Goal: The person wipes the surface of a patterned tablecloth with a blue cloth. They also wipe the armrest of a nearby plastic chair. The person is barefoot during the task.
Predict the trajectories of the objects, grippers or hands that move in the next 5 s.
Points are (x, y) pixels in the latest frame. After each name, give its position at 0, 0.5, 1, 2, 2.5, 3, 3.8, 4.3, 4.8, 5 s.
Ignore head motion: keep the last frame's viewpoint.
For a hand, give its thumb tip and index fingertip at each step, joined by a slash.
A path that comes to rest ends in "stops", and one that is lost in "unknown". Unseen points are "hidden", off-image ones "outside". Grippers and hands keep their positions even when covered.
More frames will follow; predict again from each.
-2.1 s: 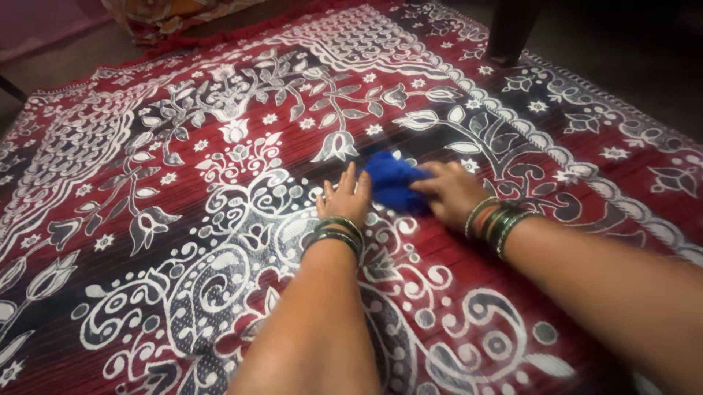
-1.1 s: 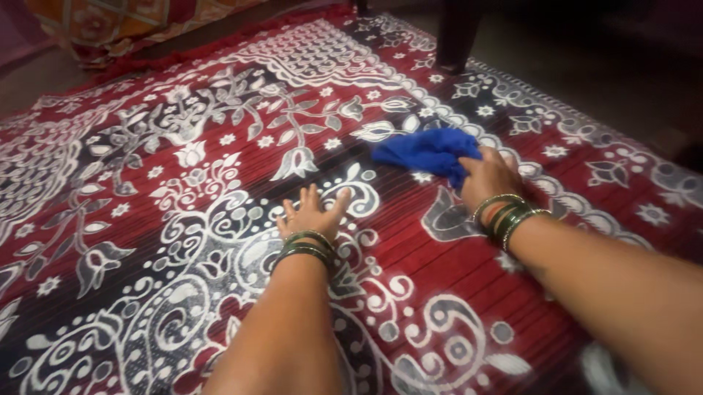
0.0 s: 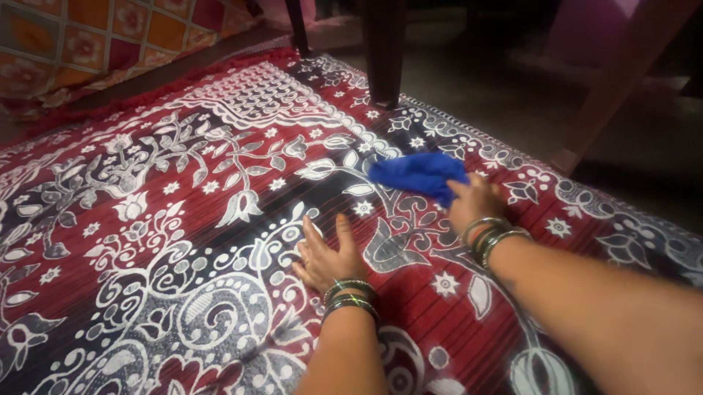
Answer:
blue cloth: (421, 176) (455, 157) (456, 169) (657, 12) outside hidden hidden hidden hidden hidden
left hand: (342, 214)/(303, 216) (343, 214)/(305, 213) (335, 209)/(308, 211) outside unknown
right hand: (462, 198)/(450, 183) (475, 184)/(463, 166) (481, 197)/(472, 181) (702, 62)/(675, 16) outside unknown

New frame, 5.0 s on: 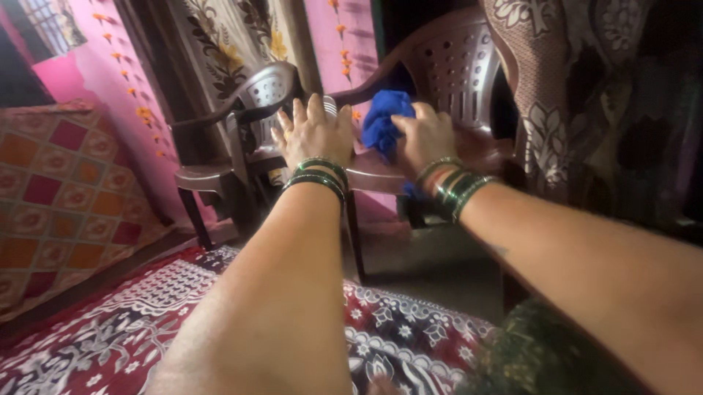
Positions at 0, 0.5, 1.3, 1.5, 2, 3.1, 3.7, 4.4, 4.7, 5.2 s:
blue cloth: (386, 121) (382, 116) (379, 122) (367, 127) (367, 119) (413, 114) (421, 66) (385, 75) (385, 83) (410, 80)
left hand: (348, 106)/(310, 92) (342, 98)/(309, 82) (354, 114)/(330, 101) (342, 112)/(318, 101) (328, 121)/(307, 110) (389, 90)/(366, 79) (378, 80)/(353, 56) (364, 99)/(349, 62) (368, 100)/(351, 60) (382, 90)/(360, 53)
right hand: (405, 134)/(392, 119) (403, 134)/(389, 116) (397, 136)/(386, 121) (382, 132)/(374, 125) (379, 127)/(372, 115) (428, 120)/(422, 110) (428, 80)/(429, 61) (409, 79)/(385, 38) (411, 79)/(390, 35) (430, 75)/(423, 34)

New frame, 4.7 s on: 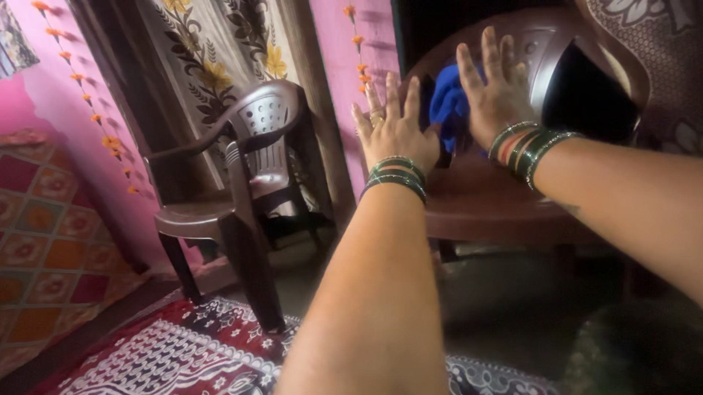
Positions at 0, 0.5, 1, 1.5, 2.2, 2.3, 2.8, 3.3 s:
blue cloth: (448, 104) (484, 100) (479, 107) (461, 104) (430, 128) (433, 128) (460, 194) (461, 198)
left hand: (434, 128)/(411, 75) (451, 114)/(421, 66) (466, 94)/(428, 43) (455, 109)/(421, 48) (420, 140)/(396, 90) (421, 141)/(397, 93) (438, 167)/(416, 135) (443, 173)/(423, 147)
right hand: (484, 98)/(459, 42) (512, 92)/(506, 39) (519, 95)/(499, 47) (490, 93)/(482, 42) (451, 115)/(439, 83) (456, 121)/(436, 95) (461, 172)/(445, 157) (465, 189)/(450, 173)

